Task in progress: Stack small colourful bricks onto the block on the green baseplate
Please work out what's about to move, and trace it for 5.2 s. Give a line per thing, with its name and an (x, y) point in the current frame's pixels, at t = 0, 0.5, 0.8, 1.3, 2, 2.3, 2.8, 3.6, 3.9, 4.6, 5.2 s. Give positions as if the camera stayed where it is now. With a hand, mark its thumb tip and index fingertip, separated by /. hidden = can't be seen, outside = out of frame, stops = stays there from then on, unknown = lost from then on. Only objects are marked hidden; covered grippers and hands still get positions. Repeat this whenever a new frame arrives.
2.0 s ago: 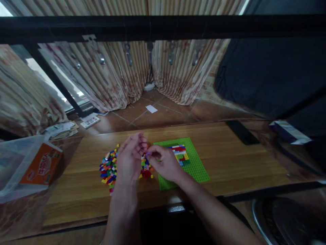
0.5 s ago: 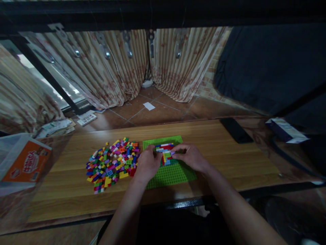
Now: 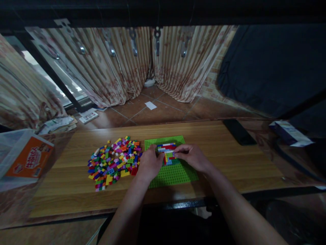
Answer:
blue brick: hidden hidden hidden hidden hidden hidden (143, 152) (179, 148) (178, 149) stops
left hand: (162, 153)/(158, 148) (162, 154)/(160, 152) (162, 154)/(160, 153) (157, 150)/(159, 147) (105, 137)/(107, 136) (110, 137)/(111, 136) (117, 136)/(117, 135) (146, 141)/(147, 141) (156, 148)/(158, 151) (158, 152)/(160, 154) (160, 154)/(160, 158)
right hand: (174, 155)/(174, 154) (173, 154)/(176, 152) (173, 154)/(176, 152) (183, 136)/(187, 141) (144, 162)/(141, 162) (135, 164)/(134, 157) (142, 156)/(140, 153) (182, 148)/(180, 148) (181, 151)/(180, 152) (178, 151)/(177, 155) (176, 151)/(177, 153)

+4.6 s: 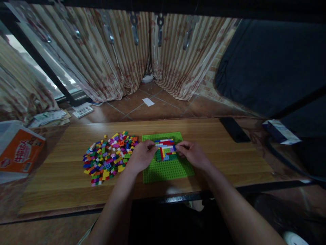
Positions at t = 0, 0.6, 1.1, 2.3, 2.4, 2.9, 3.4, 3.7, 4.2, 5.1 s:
yellow brick: hidden hidden hidden hidden hidden hidden hidden hidden (166, 136) (172, 141)
left hand: (156, 148)/(158, 150) (158, 150)/(158, 153) (158, 149)/(157, 155) (89, 132)/(87, 132) (82, 133)/(81, 133) (68, 139)/(66, 137) (75, 136)/(73, 134) (81, 134)/(80, 133) (147, 138)/(149, 139) (157, 147)/(156, 140)
right hand: (176, 147)/(175, 150) (174, 147)/(175, 148) (175, 146)/(176, 149) (163, 140)/(162, 146) (154, 147)/(154, 151) (114, 169)/(117, 164) (115, 162)/(118, 158) (122, 154)/(120, 156) (170, 131)/(171, 138) (171, 140)/(172, 146)

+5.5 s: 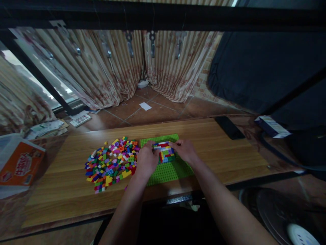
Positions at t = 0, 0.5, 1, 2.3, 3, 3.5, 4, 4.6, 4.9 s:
small magenta brick: (127, 188) (127, 188) (127, 188) (127, 188) (127, 188) (127, 188) (117, 198) hidden hidden
left hand: (157, 150)/(156, 143) (157, 150)/(156, 144) (152, 148)/(154, 143) (129, 139)/(130, 134) (117, 139)/(118, 135) (84, 142)/(85, 138) (41, 158)/(38, 156) (29, 163)/(29, 160) (38, 158)/(38, 155)
right hand: (170, 143)/(173, 151) (169, 143)/(172, 149) (167, 142)/(170, 148) (165, 160)/(157, 141) (170, 152)/(165, 137) (145, 163)/(138, 160) (121, 198)/(116, 203) (127, 168)/(124, 169) (119, 154)/(119, 148)

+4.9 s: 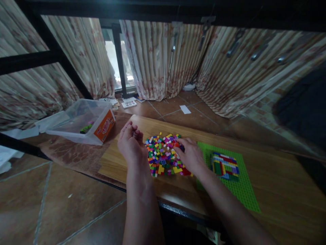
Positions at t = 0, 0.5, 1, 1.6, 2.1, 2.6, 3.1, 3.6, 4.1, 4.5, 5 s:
narrow orange brick: hidden (197, 159) (246, 179) (231, 171) (229, 169) (227, 169) (226, 168) (228, 170) stops
left hand: (132, 125)/(131, 122) (159, 124)/(161, 121) (196, 130)/(192, 128) (218, 161)/(216, 158) (220, 167)/(217, 158) (220, 167)/(215, 156) (221, 167)/(215, 156) (210, 149)/(208, 146) (164, 123)/(165, 124) (161, 141)/(163, 138) (171, 140)/(173, 138)
right hand: (176, 147)/(175, 141) (201, 160)/(192, 155) (256, 175)/(246, 170) (235, 171)/(229, 168) (235, 169)/(229, 170) (235, 170)/(228, 171) (232, 169)/(227, 172) (270, 168)/(262, 176) (235, 169)/(227, 172) (220, 172)/(215, 174) (219, 171)/(213, 173)

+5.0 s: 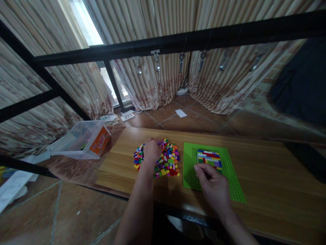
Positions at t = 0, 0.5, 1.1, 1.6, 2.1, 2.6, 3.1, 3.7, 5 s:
small light purple brick: hidden hidden (202, 163) (184, 172) (177, 171) (177, 170) hidden hidden hidden
left hand: (158, 145)/(161, 143) (170, 144)/(169, 145) (206, 161)/(201, 161) (150, 145)/(153, 145) (163, 154)/(169, 150) (167, 163)/(171, 161) (183, 163)/(185, 163) (162, 148)/(166, 146) (173, 149)/(176, 146)
right hand: (196, 168)/(194, 170) (191, 170)/(187, 174) (203, 167)/(200, 161) (185, 174)/(183, 172) (181, 174)/(175, 167) (182, 173)/(176, 169) (189, 168)/(186, 159) (189, 170)/(188, 167) (185, 171)/(181, 171)

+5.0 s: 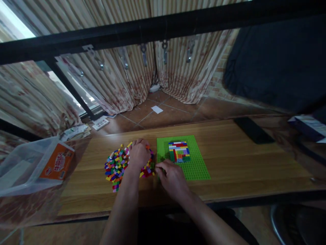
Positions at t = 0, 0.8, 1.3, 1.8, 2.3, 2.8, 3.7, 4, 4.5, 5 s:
orange brick: hidden hidden hidden hidden hidden hidden (132, 152) (141, 151) (151, 152) (150, 154)
left hand: (145, 149)/(149, 146) (144, 148)/(146, 147) (133, 165)/(136, 164) (117, 150)/(119, 147) (114, 149)/(115, 147) (59, 159)/(61, 158) (132, 152)/(133, 158) (145, 152)/(145, 153) (152, 150)/(151, 151) (150, 151)/(150, 152)
right hand: (158, 169)/(155, 170) (160, 169)/(156, 172) (156, 168)/(153, 168) (157, 161)/(154, 157) (154, 161)/(152, 159) (139, 156)/(139, 155) (134, 155)/(130, 145) (145, 156)/(140, 148) (151, 155)/(150, 153) (154, 154)/(152, 153)

